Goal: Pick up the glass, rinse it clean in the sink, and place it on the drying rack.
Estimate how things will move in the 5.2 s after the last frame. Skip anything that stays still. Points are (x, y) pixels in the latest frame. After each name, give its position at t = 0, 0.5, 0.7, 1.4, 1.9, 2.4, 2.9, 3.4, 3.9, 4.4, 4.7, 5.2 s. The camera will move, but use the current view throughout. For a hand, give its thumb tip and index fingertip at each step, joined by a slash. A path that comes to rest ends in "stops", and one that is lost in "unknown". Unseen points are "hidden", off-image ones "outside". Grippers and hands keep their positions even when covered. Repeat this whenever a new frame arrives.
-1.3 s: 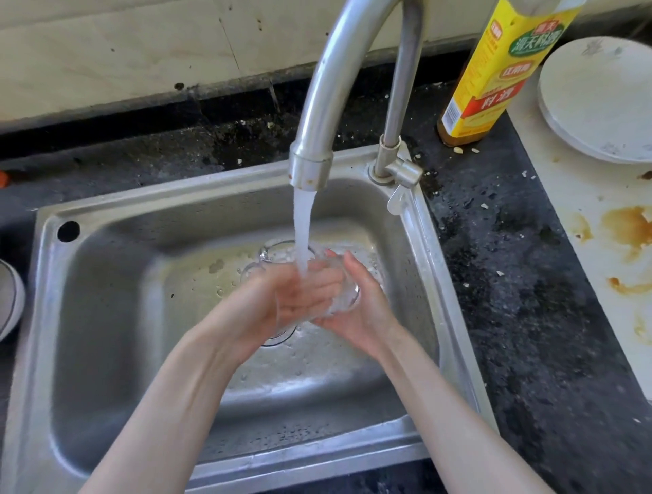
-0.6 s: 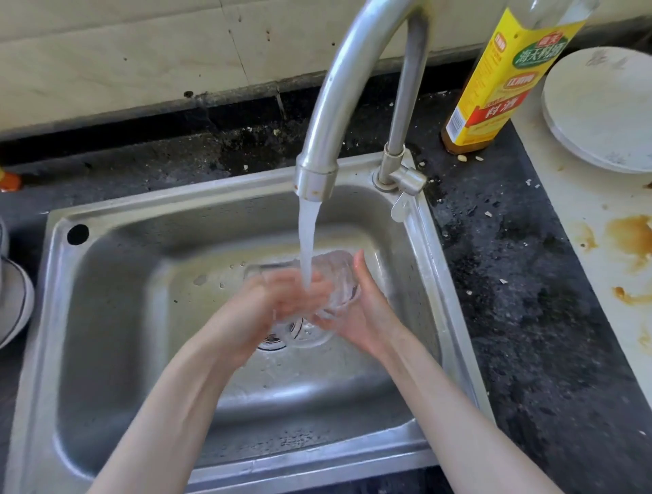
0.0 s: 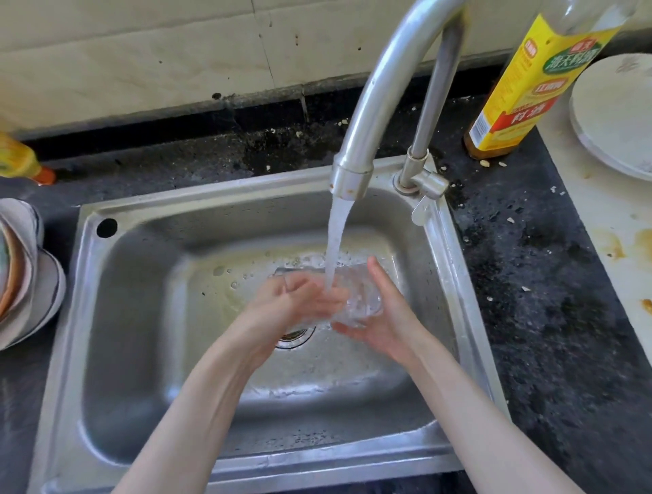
clear glass mug with handle: (334, 295) (335, 296) (338, 294) (351, 302) (360, 294) (362, 281) (341, 282) (345, 284) (348, 267) (344, 284) (362, 278) (360, 295)
metal faucet lever handle: (425, 206) (425, 206) (425, 206) (425, 206) (425, 206) (425, 206) (425, 206) (425, 206) (450, 174) (450, 179) stops
left hand: (326, 283)/(343, 287) (334, 292)/(352, 281) (342, 313)/(345, 308) (322, 277)/(346, 289) (366, 269)/(364, 304) (350, 324)/(342, 309) (349, 309)/(325, 307) (363, 311)/(333, 310) (354, 289)/(332, 289) (325, 285)/(317, 299) (340, 306)/(321, 295) (359, 369)/(329, 284)
right hand: (369, 255)/(336, 270) (372, 261)/(343, 261) (367, 263)/(336, 291) (375, 269)/(370, 239) (395, 273)/(350, 276) (384, 273)/(349, 272) (408, 248)/(399, 240) (414, 229)/(405, 224) (479, 156)/(441, 171) (391, 283)/(343, 324) (409, 262)/(376, 270) (352, 293)/(393, 223)

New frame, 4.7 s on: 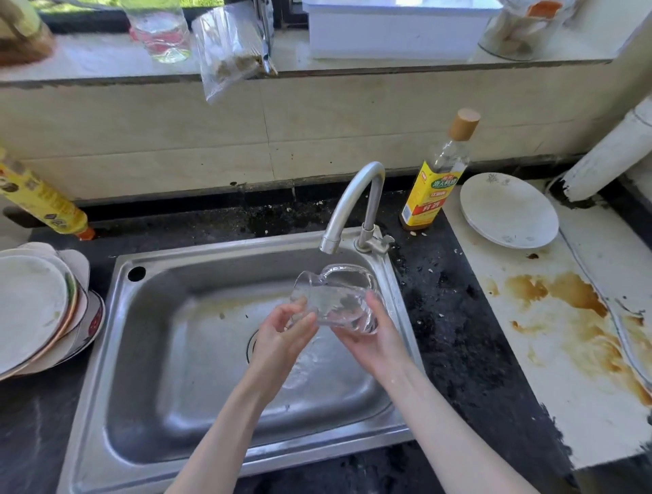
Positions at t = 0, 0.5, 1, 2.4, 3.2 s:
clear glass mug with handle: (334, 301) (333, 311) (329, 334) hidden hidden
left hand: (322, 315)/(309, 312) (333, 361)/(313, 308) (323, 382)/(307, 329) unknown
right hand: (362, 291)/(343, 300) (329, 306)/(351, 267) (310, 341)/(342, 288) unknown

